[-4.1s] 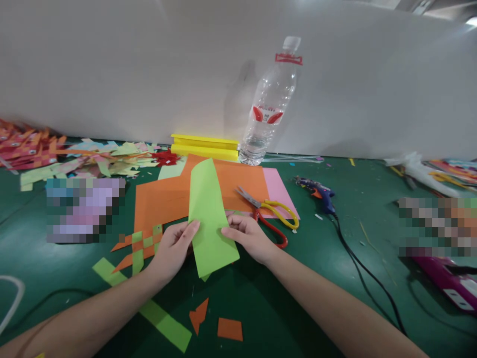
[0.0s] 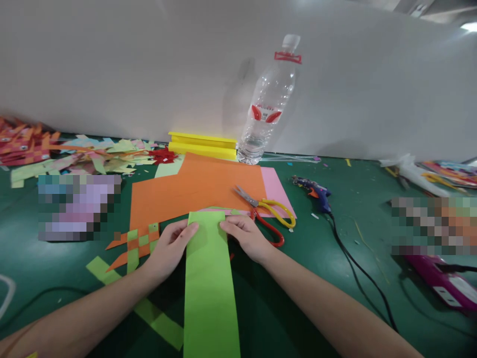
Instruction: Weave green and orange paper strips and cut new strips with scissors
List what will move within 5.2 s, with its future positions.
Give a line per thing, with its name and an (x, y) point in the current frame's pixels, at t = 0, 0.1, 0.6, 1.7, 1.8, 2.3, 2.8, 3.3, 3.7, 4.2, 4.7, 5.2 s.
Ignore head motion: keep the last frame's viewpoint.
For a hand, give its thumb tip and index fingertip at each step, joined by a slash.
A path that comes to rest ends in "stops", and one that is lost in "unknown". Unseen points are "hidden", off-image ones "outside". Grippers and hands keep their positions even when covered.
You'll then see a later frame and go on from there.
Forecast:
light green folded paper sheet: (209, 284) (211, 286) (209, 286) (216, 286) (214, 286) (211, 285) (210, 286) (213, 282) (211, 281) (212, 279) (216, 273) (216, 277)
left hand: (200, 223)/(201, 239) (200, 222)/(199, 241) (201, 223)/(199, 239) (200, 220)/(190, 236) (199, 220)/(189, 235) (197, 218)/(190, 233) (195, 218)/(193, 231) (208, 226)/(208, 236) (206, 226)/(207, 235) (203, 223)/(197, 236) (203, 222)/(203, 226) (200, 224)/(201, 231)
right hand: (220, 223)/(227, 241) (219, 226)/(228, 244) (218, 224)/(226, 240) (220, 221)/(229, 230) (219, 222)/(228, 231) (221, 220)/(230, 232) (221, 221)/(232, 233) (227, 216)/(237, 231) (225, 218)/(236, 232) (220, 221)/(232, 234) (223, 217)/(229, 230) (221, 218)/(229, 231)

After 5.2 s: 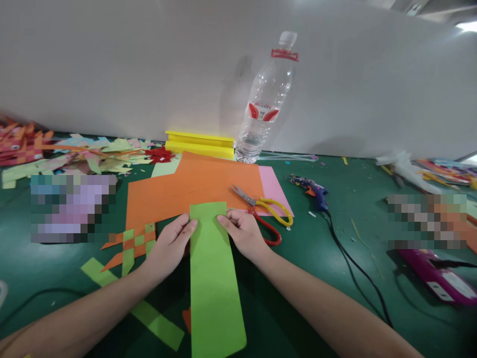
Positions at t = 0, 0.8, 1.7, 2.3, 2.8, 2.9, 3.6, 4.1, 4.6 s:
light green folded paper sheet: (214, 276) (214, 279) (215, 267) (215, 257) (221, 242) (222, 241) (234, 230) (223, 202) (208, 201)
left hand: (197, 223)/(198, 231) (192, 217)/(198, 214) (201, 224)/(190, 247) (208, 231)/(192, 249) (210, 241)/(197, 254) (210, 242)/(204, 249) (203, 265)/(208, 253) (195, 240)/(198, 222) (209, 259)/(205, 245)
right hand: (219, 217)/(227, 230) (212, 226)/(225, 237) (223, 215)/(230, 228) (231, 207)/(237, 222) (240, 204)/(242, 219) (243, 204)/(244, 218) (245, 213)/(239, 212) (221, 239)/(215, 235) (226, 231)/(225, 223)

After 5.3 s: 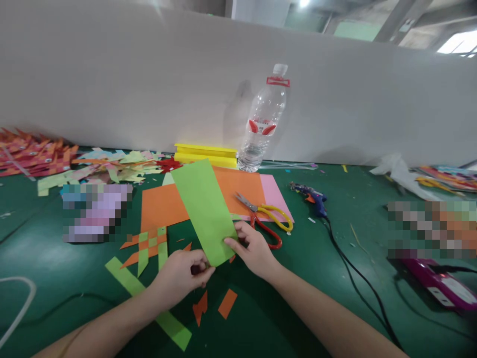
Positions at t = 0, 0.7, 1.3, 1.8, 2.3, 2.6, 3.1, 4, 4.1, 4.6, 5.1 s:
light green folded paper sheet: (207, 211) (194, 257) (198, 258) (195, 251) (191, 243) stops
red and yellow handled scissors: (262, 214) (262, 214) (263, 214) (263, 213) (275, 222) (277, 232) (276, 236) (279, 239) (279, 239) (273, 244) (270, 246)
left hand: (213, 269)/(204, 279) (212, 286)/(215, 287) (211, 282)/(216, 245) (205, 268)/(210, 240) (201, 256)/(206, 233) (199, 252)/(202, 228) (200, 260)/(213, 234) (201, 257)/(214, 235) (201, 257)/(215, 235) (199, 256)/(219, 243) (206, 256)/(213, 252)
right hand: (225, 240)/(226, 235) (234, 229)/(229, 216) (262, 225)/(264, 210) (265, 223)/(265, 210) (276, 233)/(272, 215) (281, 245)/(272, 224) (282, 248)/(270, 228) (286, 252)/(269, 231) (286, 252)/(270, 231) (281, 257)/(265, 235) (279, 256)/(264, 237)

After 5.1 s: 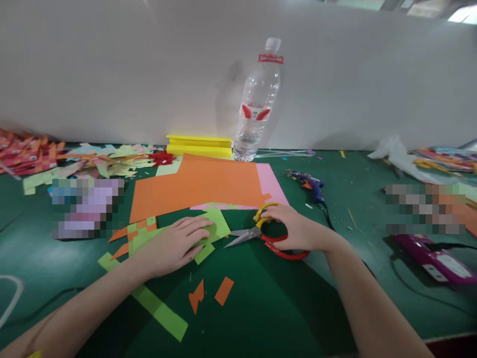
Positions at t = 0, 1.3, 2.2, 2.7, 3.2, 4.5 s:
red and yellow handled scissors: (267, 233) (263, 230) (258, 235) (256, 236) (256, 239) (278, 227)
left hand: (202, 246)/(209, 242) (207, 238)/(216, 225) (194, 231)/(219, 223) (194, 230)/(218, 221) (195, 230)/(218, 223) (202, 231)/(209, 218)
right hand: (276, 243)/(260, 224) (273, 238)/(257, 220) (267, 244)/(251, 225) (265, 245)/(250, 226) (266, 248)/(249, 228) (280, 238)/(268, 218)

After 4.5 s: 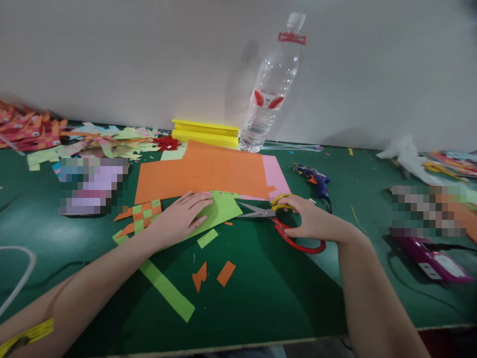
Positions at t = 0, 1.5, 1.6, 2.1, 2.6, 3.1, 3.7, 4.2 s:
red and yellow handled scissors: (282, 218) (287, 222) (287, 221) (287, 221) (273, 223) (255, 221) (254, 224) (250, 225)
right hand: (283, 229)/(273, 209) (293, 233)/(277, 213) (292, 232)/(276, 213) (294, 232)/(279, 212) (281, 232)/(267, 214) (263, 232)/(252, 211) (261, 235)/(249, 212) (257, 235)/(246, 215)

